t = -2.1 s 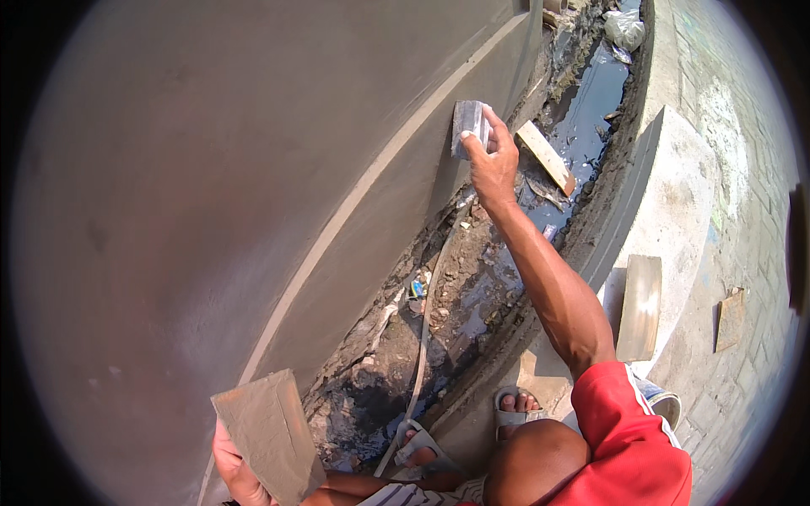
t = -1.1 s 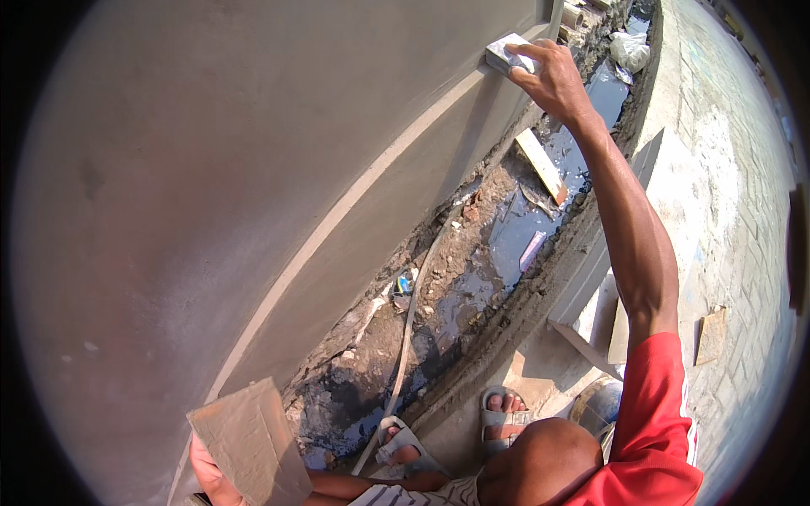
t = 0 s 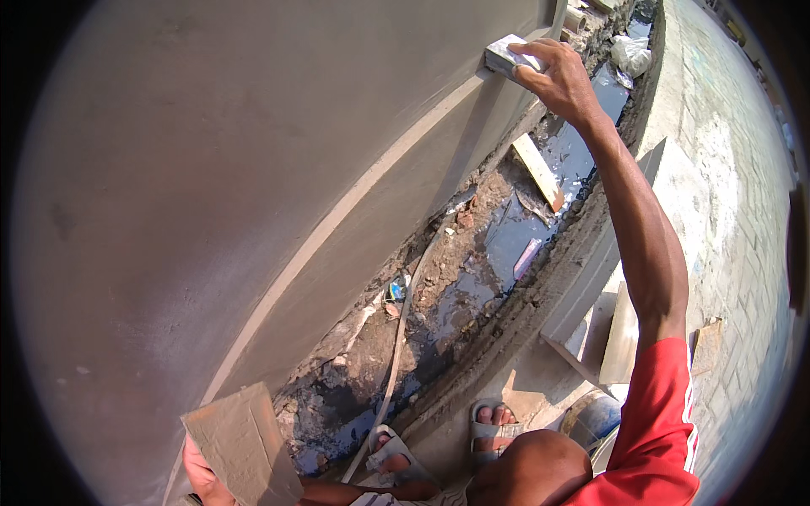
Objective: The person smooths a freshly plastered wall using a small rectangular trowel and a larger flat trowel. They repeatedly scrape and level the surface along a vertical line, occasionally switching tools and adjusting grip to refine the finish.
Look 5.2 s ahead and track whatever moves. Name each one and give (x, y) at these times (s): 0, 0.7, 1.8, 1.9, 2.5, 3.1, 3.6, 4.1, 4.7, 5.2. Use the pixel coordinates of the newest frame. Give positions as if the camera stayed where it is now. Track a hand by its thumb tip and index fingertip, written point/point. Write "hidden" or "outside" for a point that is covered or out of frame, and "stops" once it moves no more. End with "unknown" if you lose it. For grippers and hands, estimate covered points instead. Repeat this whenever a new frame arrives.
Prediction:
small gray rectangular smoothing block: (510, 56) (555, 61) (507, 102) (495, 87) (474, 160) (451, 115) (410, 164) (413, 185) (469, 134) (416, 164)
plaster-coated flat wooden trowel: (243, 447) (252, 438) (256, 450) (248, 451) (243, 468) (240, 467) (239, 477) (233, 474) (218, 460) (208, 448)
left hand: (211, 453)/(200, 415) (240, 454)/(224, 398) (240, 461)/(221, 405) (224, 467)/(219, 409) (192, 478)/(197, 434) (200, 481)/(198, 437) (206, 493)/(198, 441) (182, 484)/(194, 447) (172, 470)/(184, 428) (174, 475)/(172, 427)
right hand: (521, 70)/(515, 46) (561, 64)/(566, 47) (501, 107)/(522, 91) (485, 95)/(518, 77) (468, 166)/(491, 149) (441, 129)/(478, 98) (395, 192)/(430, 151) (406, 206)/(436, 171) (448, 152)/(479, 133) (404, 195)/(435, 162)

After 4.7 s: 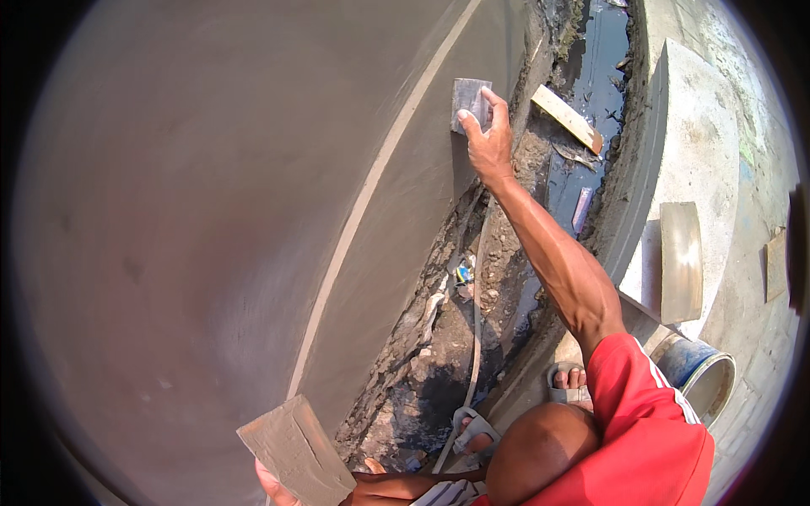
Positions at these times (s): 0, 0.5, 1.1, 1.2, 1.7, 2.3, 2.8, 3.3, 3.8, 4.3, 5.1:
small gray rectangular smoothing block: (471, 104) (428, 148) (483, 131) (498, 126) (441, 168) (482, 124) (452, 158) (448, 145) (437, 127) (495, 49) (513, 31)
plaster-coated flat wooden trowel: (295, 452) (284, 440) (293, 441) (292, 441) (290, 458) (284, 476) (290, 461) (289, 454) (291, 444) (284, 415) (237, 374)
left hand: (250, 463)/(264, 427) (250, 465)/(252, 426) (259, 464)/(245, 429) (262, 466)/(244, 433) (273, 473)/(243, 445) (272, 472)/(248, 444) (270, 469)/(249, 442) (268, 461)/(250, 434) (263, 440)/(249, 413) (259, 407)/(250, 376) (207, 367)/(195, 332)
right hand: (456, 127)/(480, 100) (427, 179)/(443, 140) (476, 144)/(497, 121) (487, 134)/(506, 119) (438, 200)/(452, 164) (474, 130)/(493, 116) (445, 178)/(464, 150) (438, 169)/(459, 138) (426, 151)/(447, 119) (486, 56)/(507, 39) (506, 30)/(523, 24)

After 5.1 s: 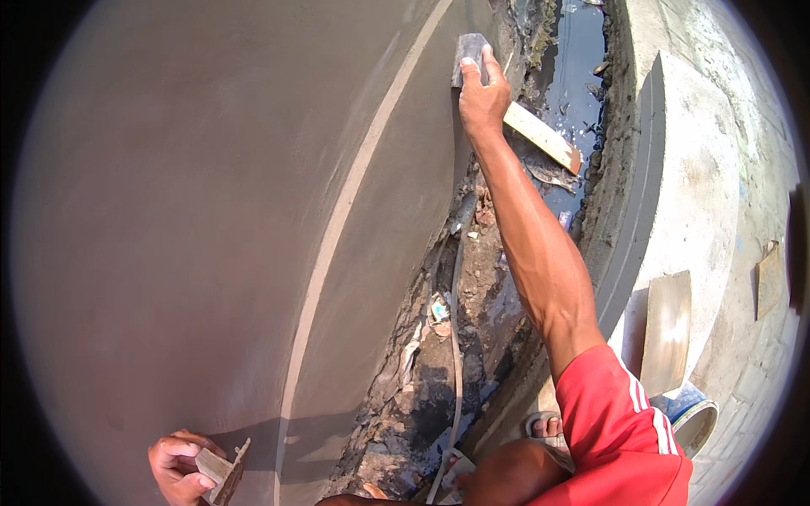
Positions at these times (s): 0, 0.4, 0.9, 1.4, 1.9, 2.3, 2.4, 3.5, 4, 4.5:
small gray rectangular smoothing block: (471, 59) (485, 31) (476, 13) (479, 77) outside outside outside outside (409, 50) (345, 253)
plaster-coated flat wooden trowel: (228, 473) (223, 476) (218, 480) (244, 471) (247, 463) (250, 470) (251, 473) (246, 468) (245, 474) (215, 458)
left hand: (201, 472)/(182, 441) (192, 468)/(190, 457) (213, 500)/(187, 466) (223, 483)/(206, 449) (226, 479)/(208, 437) (230, 483)/(214, 444) (230, 484)/(214, 445) (225, 482)/(212, 437) (226, 481)/(214, 438) (199, 476)/(182, 419)
right hand: (462, 60)/(483, 48) (478, 33)/(496, 22) (471, 15)/(488, 6) (484, 82)/(490, 60) outside outside outside outside (401, 21)/(417, 34) (343, 238)/(353, 224)

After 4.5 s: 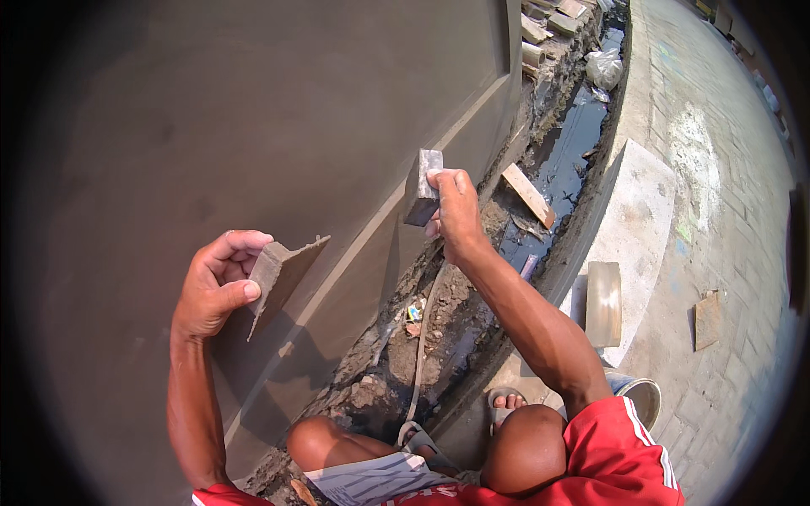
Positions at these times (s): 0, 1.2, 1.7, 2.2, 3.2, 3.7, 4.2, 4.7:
small gray rectangular smoothing block: (424, 187) (388, 205) (503, 162) (463, 135) (480, 199) (414, 286) (405, 304) (405, 292)
plaster-coated flat wooden trowel: (283, 280) (272, 378) (275, 375) (276, 353) (329, 331) (329, 341) (341, 335) (340, 349)
left hand: (257, 291)/(266, 240) (249, 395)/(242, 345) (253, 390)/(243, 344) (254, 373)/(246, 324) (313, 344)/(303, 300) (318, 353)/(305, 309) (323, 346)/(318, 310) (330, 356)/(322, 321)
right hand: (434, 174)/(431, 176) (401, 191)/(405, 185) (515, 161)/(506, 155) (452, 151)/(479, 127) (489, 202)/(487, 189) (426, 293)/(413, 268) (419, 308)/(403, 287) (414, 296)/(405, 282)

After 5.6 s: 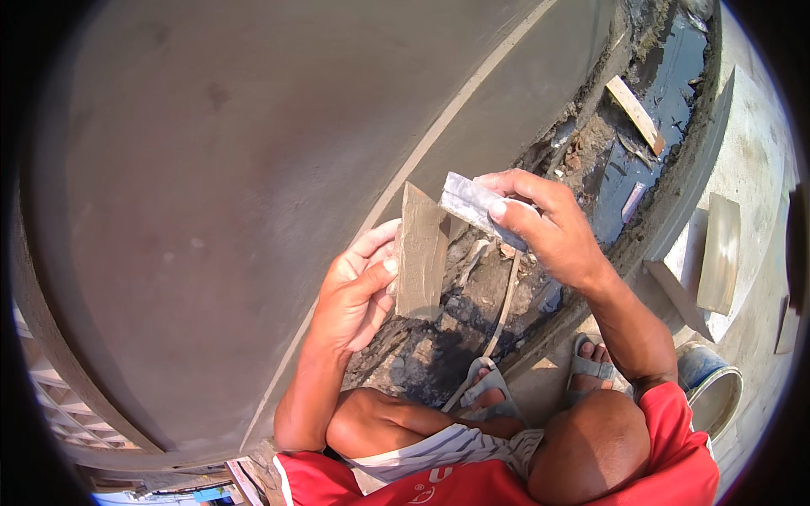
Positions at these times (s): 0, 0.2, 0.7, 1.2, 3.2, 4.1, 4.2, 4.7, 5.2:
small gray rectangular smoothing block: (483, 210) (474, 219) (467, 256) (550, 174) (583, 37) outside (546, 0) outside outside
plaster-coated flat wooden trowel: (419, 252) (425, 250) (416, 241) (408, 248) (400, 272) (395, 282) (396, 282) (397, 285) (390, 291)
left hand: (396, 263)/(403, 224) (402, 260)/(409, 223) (398, 251)/(403, 219) (387, 261)/(389, 224) (381, 282)/(378, 241) (374, 295)/(368, 247) (374, 293)/(369, 245) (376, 295)/(369, 246) (366, 304)/(359, 254)
right hand: (496, 209)/(482, 190) (488, 222)/(478, 194) (484, 267)/(469, 230) (591, 173)/(546, 146) (584, 52)/(587, 21) outside (561, 14)/outside (575, 4)/outside (572, 3)/outside

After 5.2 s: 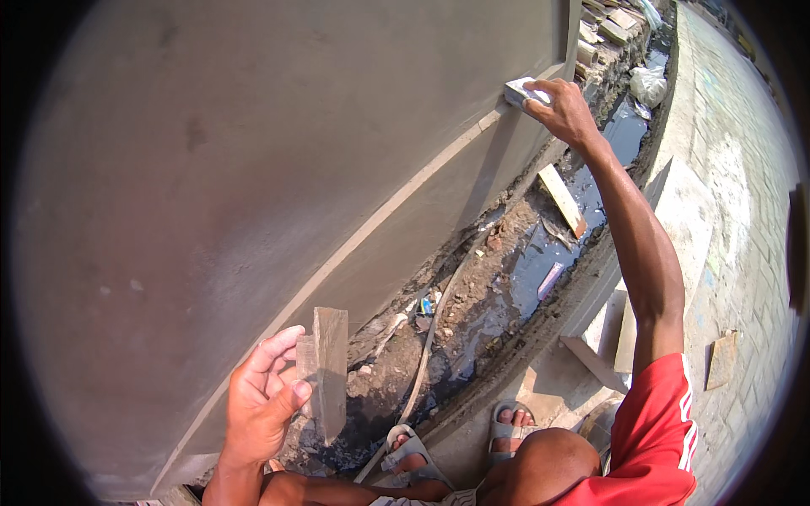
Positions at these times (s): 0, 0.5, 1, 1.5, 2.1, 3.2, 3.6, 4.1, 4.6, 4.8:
small gray rectangular smoothing block: (525, 94) (429, 169) (542, 84) (555, 88) (538, 103) (436, 186) (483, 188) (456, 146) (430, 168) (439, 157)
plaster-coated flat wooden trowel: (327, 372) (331, 369) (315, 370) (320, 366) (330, 364) (320, 383) (325, 379) (319, 381) (310, 393) (304, 389)
left hand: (306, 384)/(295, 331) (311, 385)/(299, 326) (299, 382)/(287, 330) (303, 379)/(292, 329) (310, 375)/(300, 324) (303, 399)/(292, 343) (306, 396)/(293, 337) (301, 399)/(288, 340) (289, 410)/(276, 349) (284, 407)/(272, 346)
right hand: (532, 103)/(530, 84) (439, 186)/(431, 158) (550, 81)/(543, 73) (567, 85)/(557, 73) (572, 103)/(541, 90) (434, 216)/(446, 180) (482, 210)/(494, 173) (464, 168)/(461, 138) (442, 196)/(433, 163) (445, 185)/(441, 155)

